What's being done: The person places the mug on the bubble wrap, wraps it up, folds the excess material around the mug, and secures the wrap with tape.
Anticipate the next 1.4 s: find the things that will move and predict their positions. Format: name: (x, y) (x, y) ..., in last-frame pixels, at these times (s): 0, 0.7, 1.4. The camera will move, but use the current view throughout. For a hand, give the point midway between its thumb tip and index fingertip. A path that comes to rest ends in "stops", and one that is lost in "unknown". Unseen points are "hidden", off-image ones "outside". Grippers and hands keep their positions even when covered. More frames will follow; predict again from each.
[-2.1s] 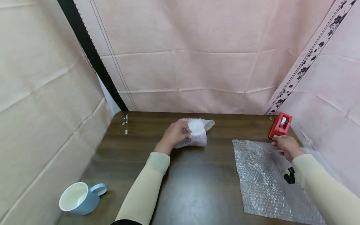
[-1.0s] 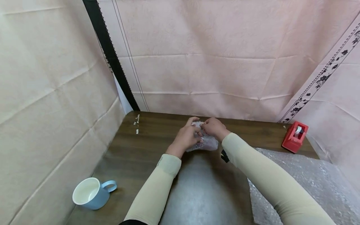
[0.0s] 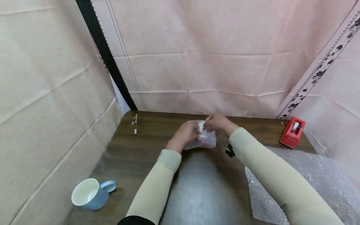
right hand: (202, 126) (210, 134) (211, 139)

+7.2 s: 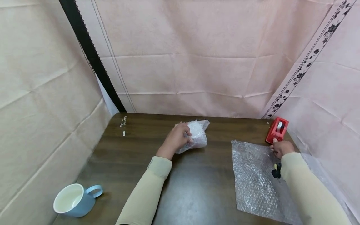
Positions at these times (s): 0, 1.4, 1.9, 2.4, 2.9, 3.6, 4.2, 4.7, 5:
right hand: (272, 142) (268, 126) (198, 117) (190, 123) (190, 123) (193, 123) (193, 123) (200, 128) (203, 135)

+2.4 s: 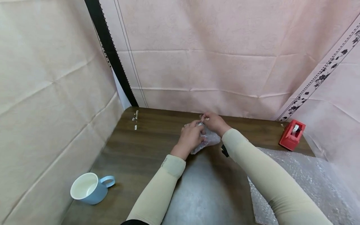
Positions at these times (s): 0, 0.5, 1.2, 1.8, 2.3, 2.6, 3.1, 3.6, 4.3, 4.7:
left hand: (204, 137) (204, 138) (204, 138) (204, 138) (204, 138) (204, 137) (203, 137) (203, 137) (205, 132) (198, 131)
right hand: (201, 121) (201, 121) (204, 122) (205, 122) (212, 127) (213, 135) (212, 136) (213, 138) (223, 142) (225, 148)

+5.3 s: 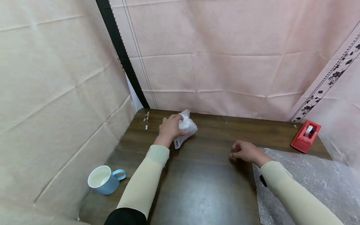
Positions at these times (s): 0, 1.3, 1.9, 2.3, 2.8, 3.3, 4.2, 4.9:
bubble-wrapped mug: (185, 128) (154, 124) (154, 122) (152, 121) (150, 123) stops
bubble wrap sheet: (312, 188) hidden (272, 183) (251, 172) (231, 158) (224, 149) (223, 146) (221, 139)
left hand: (183, 126) (150, 121) (150, 119) (155, 117) (195, 138) (203, 151) (201, 148) (198, 141)

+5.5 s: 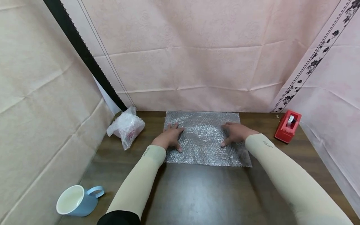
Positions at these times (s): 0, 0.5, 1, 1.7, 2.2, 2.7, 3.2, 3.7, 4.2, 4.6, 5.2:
light blue mug: (77, 201) (77, 201) (77, 201) (85, 200) (94, 192) (139, 151) (186, 133) (202, 129) stops
left hand: (183, 139) (172, 138) (99, 163) (85, 198) (94, 187) (139, 147) (186, 126) (204, 124) (206, 124) (202, 125) (202, 125)
right hand: (221, 134) (221, 136) (221, 136) (221, 137) (220, 136) (220, 136) (220, 136) (220, 137) (221, 138) (223, 129) (232, 112)

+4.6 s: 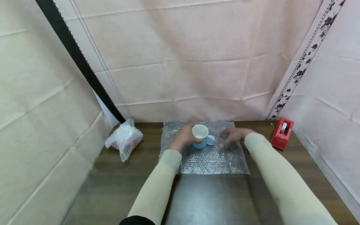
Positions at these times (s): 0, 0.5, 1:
right hand: (219, 137) (227, 120) (204, 130)

